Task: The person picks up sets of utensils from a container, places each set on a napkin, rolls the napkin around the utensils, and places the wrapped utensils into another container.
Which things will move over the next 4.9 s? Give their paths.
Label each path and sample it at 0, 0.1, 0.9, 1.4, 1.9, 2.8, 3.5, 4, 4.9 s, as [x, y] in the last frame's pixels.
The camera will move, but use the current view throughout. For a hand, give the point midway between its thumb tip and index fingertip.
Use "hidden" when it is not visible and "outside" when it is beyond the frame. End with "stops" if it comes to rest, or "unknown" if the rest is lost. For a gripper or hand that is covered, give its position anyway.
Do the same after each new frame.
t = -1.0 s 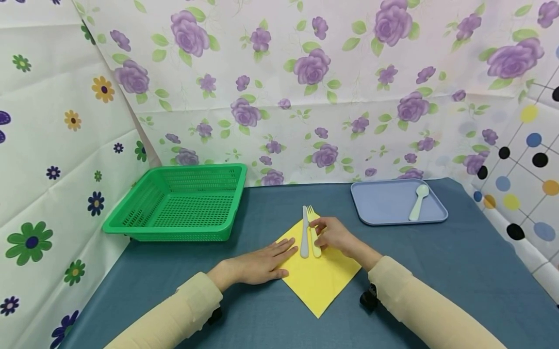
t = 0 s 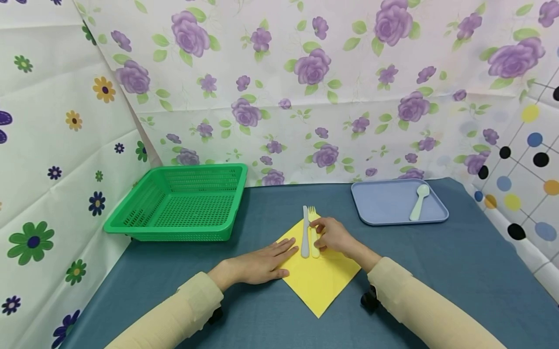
right hand: [309, 234] [308, 234] [308, 233] [308, 234] [308, 234] [311, 227] [325, 217] [336, 211] [370, 202]

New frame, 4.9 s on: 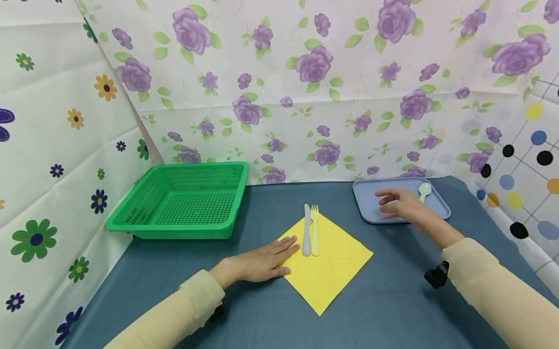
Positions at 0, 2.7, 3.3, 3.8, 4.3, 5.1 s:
pale mint plastic spoon: [422, 198] [421, 200] [419, 200] [419, 200] [413, 197] [398, 194]
right hand: [371, 200] [414, 198] [410, 202] [410, 202] [404, 197] [390, 193]

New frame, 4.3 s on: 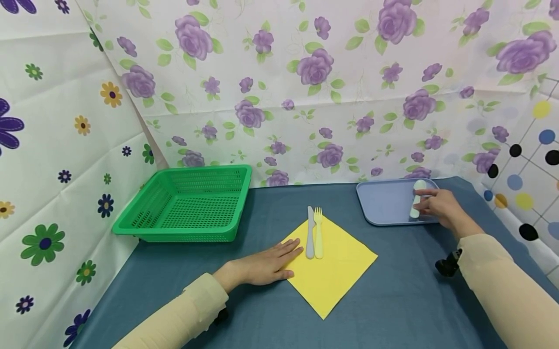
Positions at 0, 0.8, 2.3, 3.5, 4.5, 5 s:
pale mint plastic spoon: [418, 199] [402, 195] [378, 200] [358, 205] [344, 212] [338, 217]
right hand: [408, 198] [394, 194] [370, 199] [350, 204] [338, 212] [332, 217]

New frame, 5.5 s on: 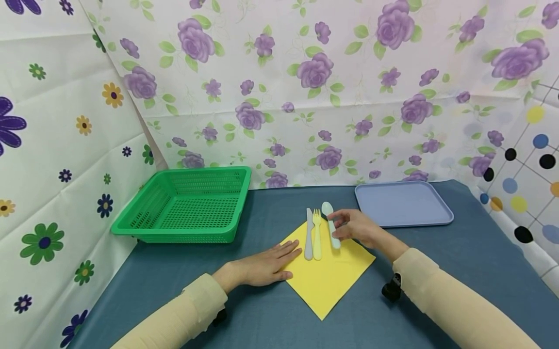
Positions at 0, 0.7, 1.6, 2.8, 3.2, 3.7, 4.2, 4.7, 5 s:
pale mint plastic spoon: [331, 225] [328, 230] [327, 234] stops
right hand: [326, 224] [322, 229] [320, 233] [319, 235] [320, 236] [321, 232] [325, 229] [331, 227] [333, 227]

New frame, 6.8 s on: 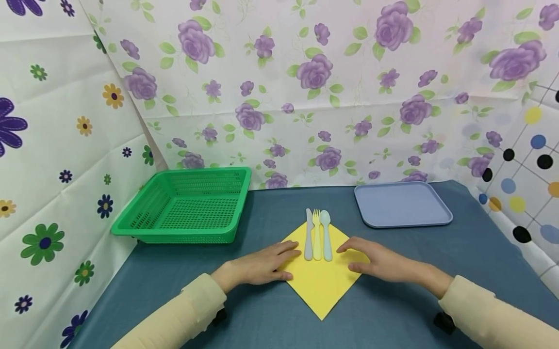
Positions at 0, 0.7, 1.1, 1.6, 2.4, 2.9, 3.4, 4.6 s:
right hand: [337, 256] [338, 268] [335, 277] [333, 282] [334, 281] [334, 280] [334, 280] [332, 272]

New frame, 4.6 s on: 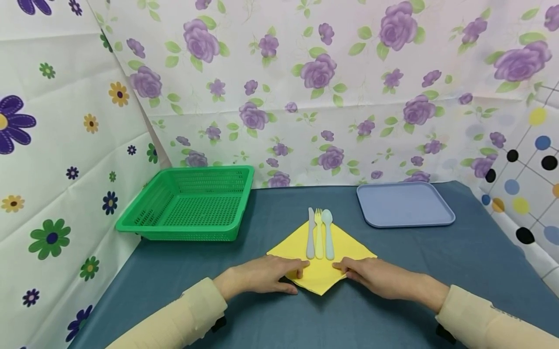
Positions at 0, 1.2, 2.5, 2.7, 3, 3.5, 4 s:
yellow paper napkin: [321, 264] [322, 261] [322, 247] [322, 243] stops
left hand: [301, 277] [299, 268] [298, 244] [298, 239] [299, 234] [299, 227] [313, 243]
right hand: [334, 271] [337, 271] [339, 247] [338, 242] [338, 237] stops

